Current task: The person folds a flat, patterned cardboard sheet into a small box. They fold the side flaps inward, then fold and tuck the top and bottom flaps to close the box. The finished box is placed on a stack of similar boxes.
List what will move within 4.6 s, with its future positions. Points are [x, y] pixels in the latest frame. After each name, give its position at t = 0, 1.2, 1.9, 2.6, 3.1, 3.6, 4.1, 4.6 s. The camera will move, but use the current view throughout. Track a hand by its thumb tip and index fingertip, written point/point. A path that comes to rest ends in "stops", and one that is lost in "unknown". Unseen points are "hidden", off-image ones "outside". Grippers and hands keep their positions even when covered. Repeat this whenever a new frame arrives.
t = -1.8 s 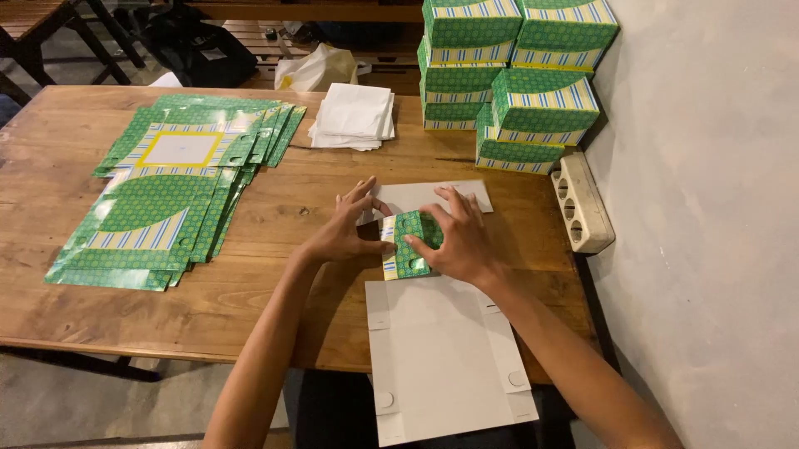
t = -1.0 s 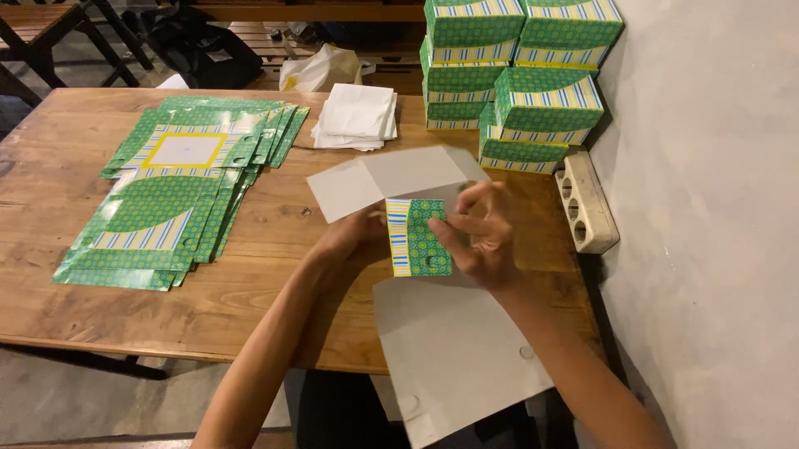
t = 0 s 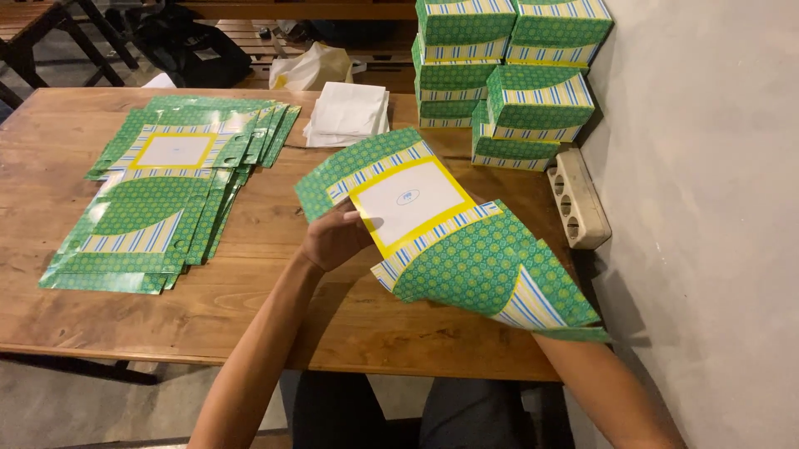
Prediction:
green patterned cardboard box blank: [447, 249] [410, 282] [409, 284] [404, 285] stops
left hand: [358, 212]/[386, 186] [323, 189]/[305, 202] [394, 224]/[388, 209] [399, 250]/[401, 206] [413, 260]/[410, 217] stops
right hand: [460, 191]/[444, 199] [463, 199]/[470, 214] [431, 235]/[432, 226] [430, 247]/[424, 222] [434, 231]/[437, 205] [435, 225]/[440, 200] [433, 263]/[440, 199] [431, 255]/[435, 198]

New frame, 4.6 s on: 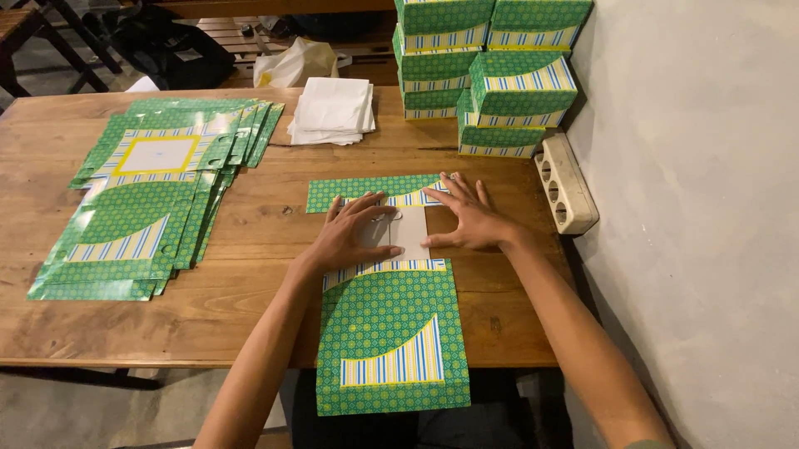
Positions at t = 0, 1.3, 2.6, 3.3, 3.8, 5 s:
left hand: [401, 254]/[395, 210] [402, 254]/[395, 211] [401, 254]/[395, 209] [387, 250]/[384, 198] [355, 223]/[358, 198] [352, 236]/[353, 193]
right hand: [419, 248]/[422, 190] [421, 262]/[423, 191] [422, 234]/[429, 194] [373, 246]/[378, 228] [387, 238]/[377, 225] [385, 242]/[377, 226]

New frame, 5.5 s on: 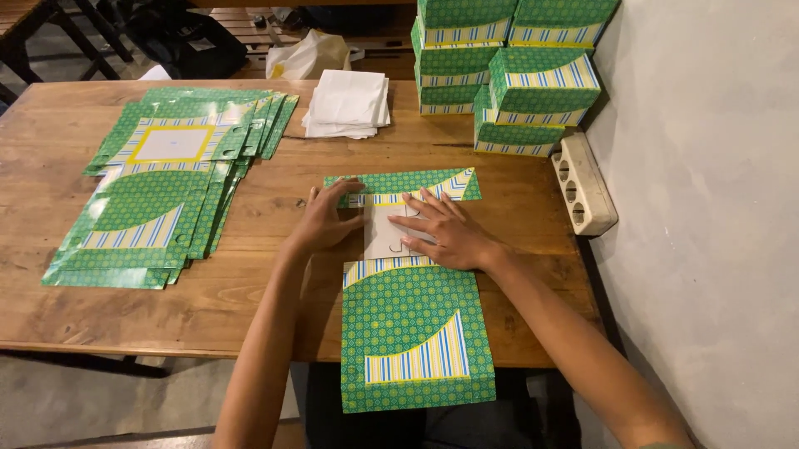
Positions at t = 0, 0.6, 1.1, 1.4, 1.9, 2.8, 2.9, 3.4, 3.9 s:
left hand: [364, 221]/[363, 189] [369, 253]/[371, 196] [367, 209]/[365, 188] [365, 211]/[367, 192] [371, 263]/[374, 195] [363, 214]/[364, 185] [363, 211]/[362, 184] [371, 231]/[368, 189] [381, 270]/[378, 203]
right hand: [400, 238]/[391, 222] [401, 239]/[391, 222] [401, 241]/[392, 221] [401, 241]/[392, 222] [402, 242]/[393, 221] [400, 243]/[392, 221] [401, 244]/[393, 222] [401, 243]/[393, 221] [407, 248]/[415, 183]

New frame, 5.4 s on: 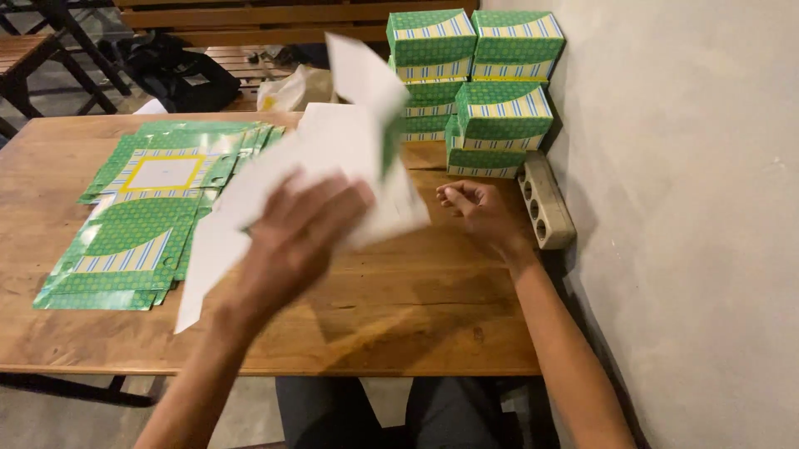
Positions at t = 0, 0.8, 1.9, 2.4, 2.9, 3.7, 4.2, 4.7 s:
green patterned cardboard box blank: [300, 187] [366, 294] [372, 283] [372, 273] [367, 278] [366, 265] stops
left hand: [307, 221]/[363, 200] [394, 312]/[404, 286] unknown
right hand: [446, 190]/[436, 195] [412, 230]/[402, 212] [418, 210]/[414, 190] [413, 205]/[413, 193] [418, 207]/[414, 195] [459, 220]/[469, 213] [455, 197]/[454, 190] [424, 230]/[418, 221]

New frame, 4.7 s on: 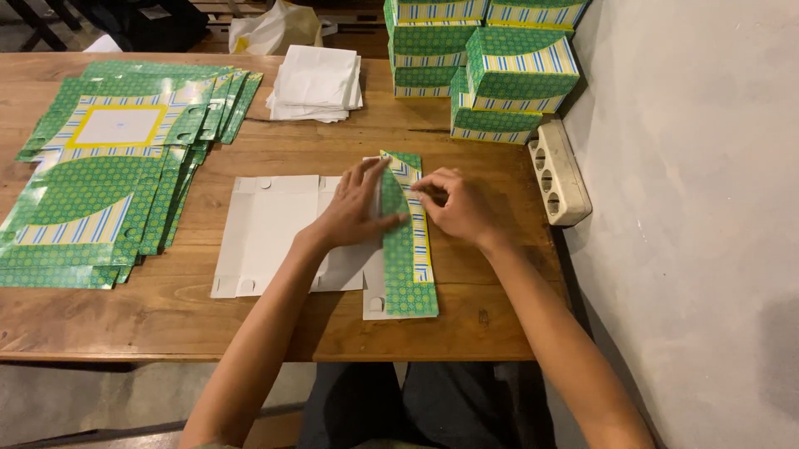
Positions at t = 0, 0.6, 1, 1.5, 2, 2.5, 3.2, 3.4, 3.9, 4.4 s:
left hand: [406, 223]/[393, 159] [409, 222]/[406, 183] stops
right hand: [421, 199]/[414, 189] [420, 213]/[428, 173] [421, 258]/[425, 174] [420, 260]/[422, 174] [422, 191]/[434, 167] [420, 212]/[431, 168] [420, 274]/[420, 180] [417, 258]/[420, 177] [425, 190]/[434, 170] [424, 205]/[432, 165]

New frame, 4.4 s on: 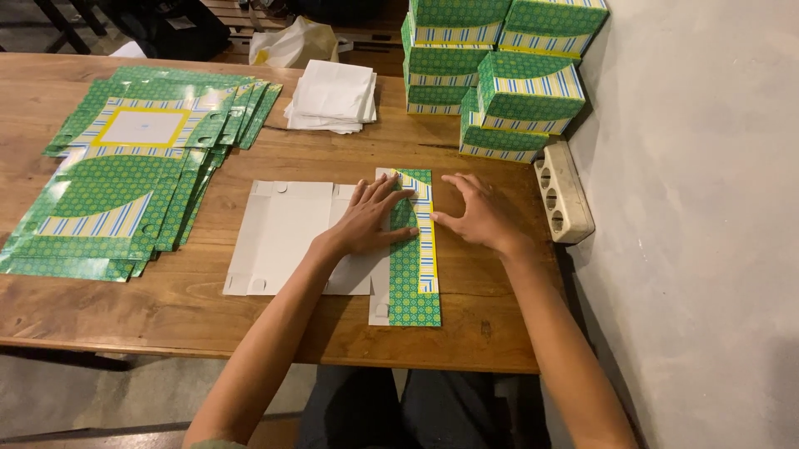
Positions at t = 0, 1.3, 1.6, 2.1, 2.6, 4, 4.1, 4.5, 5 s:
green patterned cardboard box blank: [357, 242] [356, 242] [358, 241] [370, 220] [370, 154] [341, 227] [340, 227] [346, 231] [347, 232]
left hand: [419, 234]/[415, 194] [381, 205]/[389, 166] [378, 190]/[392, 166] [279, 153]/[320, 149] [188, 109]/[220, 116] [392, 198]/[393, 178] [397, 202]/[385, 165] [407, 244]/[403, 196] [411, 247]/[407, 195]
right hand: [434, 217]/[443, 178] [434, 229]/[425, 224] [444, 209]/[447, 206] [485, 160]/[502, 160] [512, 147]/[513, 143] [422, 219]/[422, 209] [419, 225]/[416, 208] [424, 213]/[427, 197] [424, 207]/[438, 181]

